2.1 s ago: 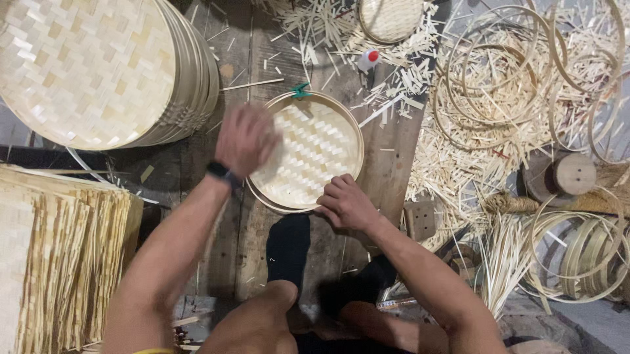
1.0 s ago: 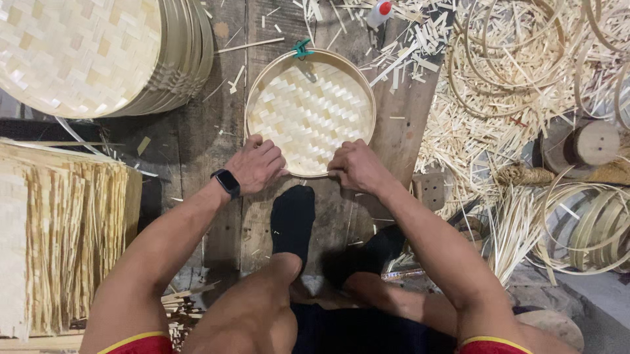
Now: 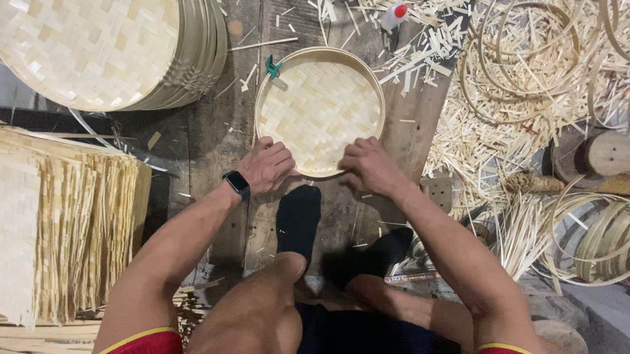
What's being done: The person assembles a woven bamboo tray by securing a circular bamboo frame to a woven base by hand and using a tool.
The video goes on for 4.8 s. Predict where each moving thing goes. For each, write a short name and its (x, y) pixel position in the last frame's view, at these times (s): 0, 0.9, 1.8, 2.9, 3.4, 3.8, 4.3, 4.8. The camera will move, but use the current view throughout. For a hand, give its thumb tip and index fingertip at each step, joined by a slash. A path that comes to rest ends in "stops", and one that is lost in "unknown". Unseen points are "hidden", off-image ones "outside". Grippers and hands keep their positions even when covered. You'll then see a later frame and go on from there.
round woven bamboo tray: (320, 112) (318, 109) (325, 111) (331, 113) (327, 104) (332, 103) (337, 97) (339, 98)
left hand: (293, 172)/(288, 168) (291, 171)/(290, 161) (309, 170)/(298, 159) (316, 165)/(306, 155) (316, 162)/(312, 159) (322, 164)/(317, 163) (321, 160)/(313, 153) (322, 161)/(314, 156)
right hand: (344, 182)/(343, 170) (339, 176)/(340, 176) (296, 66)/(313, 54) (392, 86)/(401, 92) (332, 168)/(332, 162) (340, 165)/(340, 158) (341, 163)/(345, 159) (355, 156)/(360, 149)

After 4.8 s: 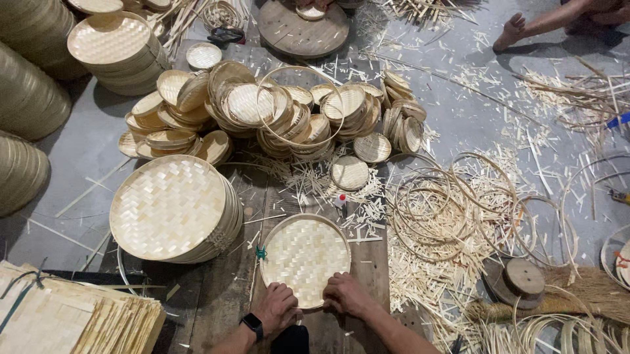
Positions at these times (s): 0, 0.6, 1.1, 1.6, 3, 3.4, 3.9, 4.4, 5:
right hand: (324, 305)/(328, 298) (323, 299)/(329, 296) (325, 305)/(328, 297) (327, 306)/(328, 304) (334, 240)/(340, 243) (310, 310)/(306, 305) (314, 306)/(317, 297) (317, 309)/(316, 303) (309, 306)/(307, 303)

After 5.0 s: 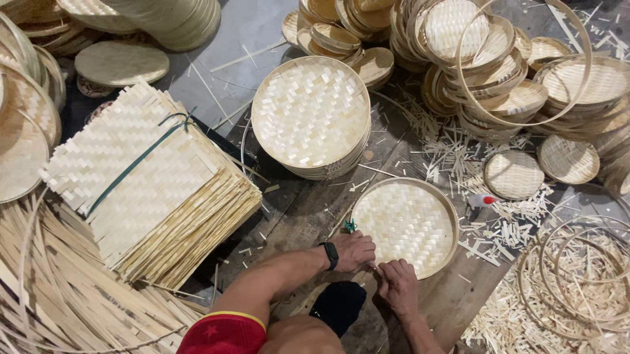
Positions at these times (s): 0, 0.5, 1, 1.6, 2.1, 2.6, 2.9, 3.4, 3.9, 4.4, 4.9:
round woven bamboo tray: (405, 228) (401, 226) (399, 223) (399, 223) (397, 222) (397, 221) (394, 225) (391, 251) (389, 225) (389, 225) (392, 221)
small green clip: (349, 226) (349, 226) (349, 226) (349, 226) (349, 226) (349, 226) (349, 226) (382, 204) (459, 273) (434, 282) (445, 292)
left hand: (369, 264)/(367, 260) (367, 259)/(366, 256) (363, 259)/(361, 256) (356, 239)/(347, 239) (356, 238)/(343, 241) (362, 246)/(348, 253) (358, 251)/(342, 252) (350, 229)/(350, 220) (370, 222)/(368, 214) (376, 277)/(370, 270) (375, 277)/(378, 266)
right hand: (379, 271)/(379, 268) (378, 268)/(381, 267) (375, 272)/(380, 269) (368, 266)/(378, 266) (361, 260)/(379, 264) (396, 269)/(402, 283) (395, 273)/(401, 284) (373, 221)/(379, 196) (464, 260)/(462, 262) (412, 272)/(422, 282) (422, 278)/(426, 282)

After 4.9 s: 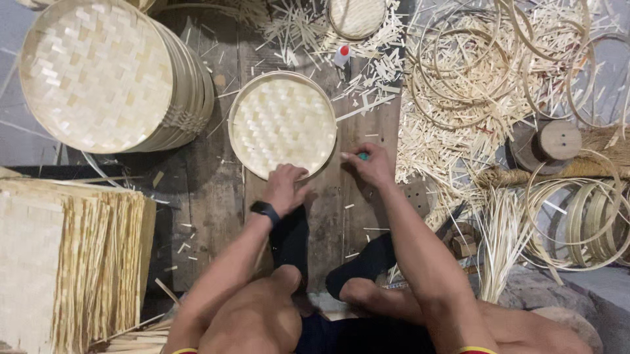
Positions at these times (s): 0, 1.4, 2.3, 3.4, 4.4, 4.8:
round woven bamboo tray: (282, 126) (288, 128) (296, 131) (286, 205) outside outside
small green clip: (363, 155) (343, 155) (354, 148) hidden (375, 133) (394, 122)
left hand: (304, 186)/(300, 175) (312, 181)/(304, 180) (317, 183)/(311, 182) (259, 156)/(264, 146) (102, 307)/(110, 294) (93, 248)/(97, 235)
right hand: (343, 155)/(351, 155) (329, 169)/(342, 164) (335, 153)/(352, 142) (331, 164)/(336, 148) (342, 148)/(350, 146) (367, 134)/(372, 129)

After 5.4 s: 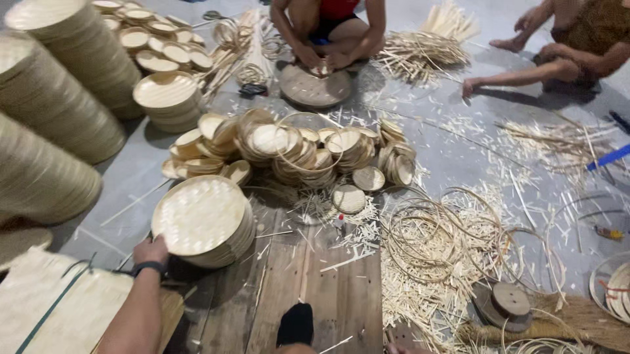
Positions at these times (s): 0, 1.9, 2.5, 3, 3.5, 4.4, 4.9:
round woven bamboo tray: (199, 215) (338, 281) stops
thin bamboo hoop: hidden (527, 240) (506, 215) (443, 234) (455, 234) (342, 298) (342, 304)
left hand: (164, 230)/(155, 238) (268, 294)/(262, 291) (270, 300)/(266, 293) (287, 304)/(282, 297) (301, 276)/(297, 269) (322, 257)/(322, 254) (314, 272)/(311, 258)
right hand: (385, 319)/(382, 324) (492, 263)/(514, 261) (482, 245)/(482, 243) (432, 263)/(430, 261) (437, 260)/(440, 262) (370, 263)/(372, 259) (365, 271)/(366, 269)

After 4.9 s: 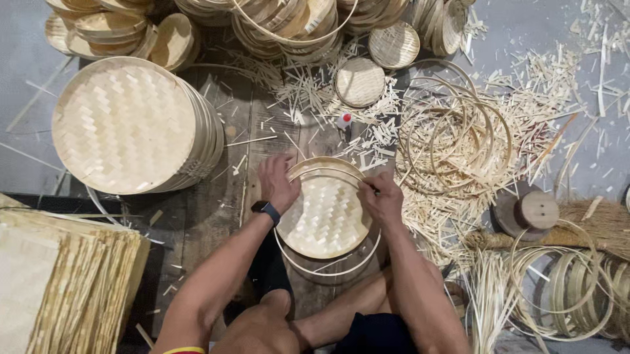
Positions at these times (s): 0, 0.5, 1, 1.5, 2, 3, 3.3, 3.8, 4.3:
round woven bamboo tray: (324, 208) (317, 204) (311, 208) (310, 206) (309, 198) (312, 191) (309, 185) (309, 185) (306, 180)
small green clip: hidden hidden hidden (309, 137) (322, 151) stops
thin bamboo hoop: (328, 221) (318, 209) (311, 211) (311, 211) (310, 202) (312, 192) (308, 184) (308, 183) (306, 177)
left hand: (295, 178)/(291, 161) (294, 166)/(293, 161) (301, 163)/(296, 160) (303, 162)/(299, 158) (295, 210)/(290, 191) (285, 231)/(283, 226) (283, 225)/(277, 220) (283, 224)/(276, 216) (280, 218)/(276, 214)
right hand: (362, 184)/(364, 180) (348, 172)/(354, 171) (347, 168)/(346, 166) (320, 159)/(320, 149) (326, 252)/(326, 234) (322, 239)/(324, 234) (318, 231)/(323, 227) (314, 237)/(315, 227) (321, 226)/(322, 219)

